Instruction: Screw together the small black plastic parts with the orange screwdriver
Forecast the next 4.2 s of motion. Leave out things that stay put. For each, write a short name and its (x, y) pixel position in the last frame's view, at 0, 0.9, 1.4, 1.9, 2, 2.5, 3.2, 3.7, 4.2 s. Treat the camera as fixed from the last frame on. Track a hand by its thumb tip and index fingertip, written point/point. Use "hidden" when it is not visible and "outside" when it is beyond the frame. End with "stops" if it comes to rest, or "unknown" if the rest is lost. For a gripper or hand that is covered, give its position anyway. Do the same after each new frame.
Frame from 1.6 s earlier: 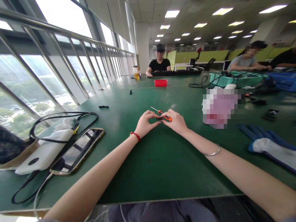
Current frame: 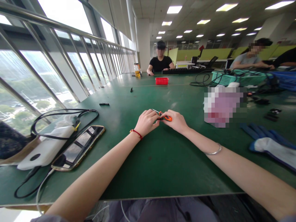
orange screwdriver: (165, 115) (165, 115) (178, 109) (175, 111) (175, 112) (174, 112) (176, 114) (180, 110) (173, 113)
left hand: (158, 120)/(160, 120) (158, 120)/(158, 120) (158, 123)/(158, 124) (158, 123)/(158, 124) (158, 123)/(158, 124) (158, 123)/(158, 124) (158, 123)/(158, 124) (157, 122)/(157, 122) (160, 129)/(160, 130)
right hand: (162, 120)/(161, 119) (162, 121)/(161, 119) (177, 102)/(181, 105) (174, 105)/(178, 107) (174, 105)/(177, 108) (173, 106)/(176, 109) (170, 108)/(173, 107) (176, 103)/(173, 111) (170, 118)/(169, 116)

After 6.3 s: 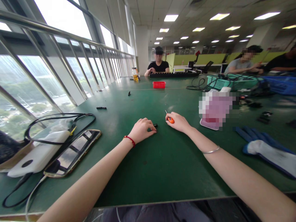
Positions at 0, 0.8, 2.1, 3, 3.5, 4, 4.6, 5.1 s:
orange screwdriver: (169, 117) (161, 119) (171, 116) (169, 117) (169, 118) (169, 118) (169, 118) (171, 115)
small black plastic part: (155, 126) (154, 126) (118, 111) (106, 120) (107, 120) (107, 120) (107, 120) (122, 118)
left hand: (156, 132)/(156, 132) (157, 123)/(157, 127) (121, 113)/(118, 113) (107, 119)/(102, 119) (107, 118)/(102, 119) (107, 118)/(103, 120) (108, 119)/(103, 120) (123, 119)/(121, 119)
right hand: (168, 122)/(167, 121) (158, 126)/(158, 125) (169, 120)/(168, 120) (168, 122)/(167, 122) (168, 122)/(167, 122) (168, 122)/(167, 122) (168, 123)/(167, 122) (168, 114)/(167, 114)

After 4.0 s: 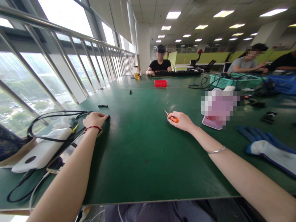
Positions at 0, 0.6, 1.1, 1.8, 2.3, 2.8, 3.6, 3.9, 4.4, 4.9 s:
small black plastic part: (109, 118) (109, 118) (124, 116) (154, 125) stops
left hand: (109, 116)/(104, 118) (110, 117)/(105, 118) (125, 117)/(122, 117) (155, 128)/(155, 126) (155, 128)/(156, 126) stops
right hand: (170, 121)/(168, 121) (170, 121)/(168, 121) (170, 113)/(169, 112) (166, 113)/(170, 114) (165, 115)/(168, 116) (167, 113)/(171, 115) stops

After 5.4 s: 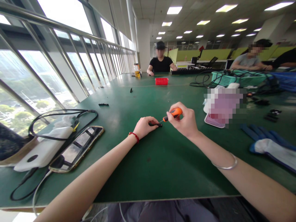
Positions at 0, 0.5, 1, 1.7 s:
right hand: (168, 114)/(172, 115) (164, 115)/(168, 118) (162, 117)/(165, 115) (163, 118)/(166, 113)

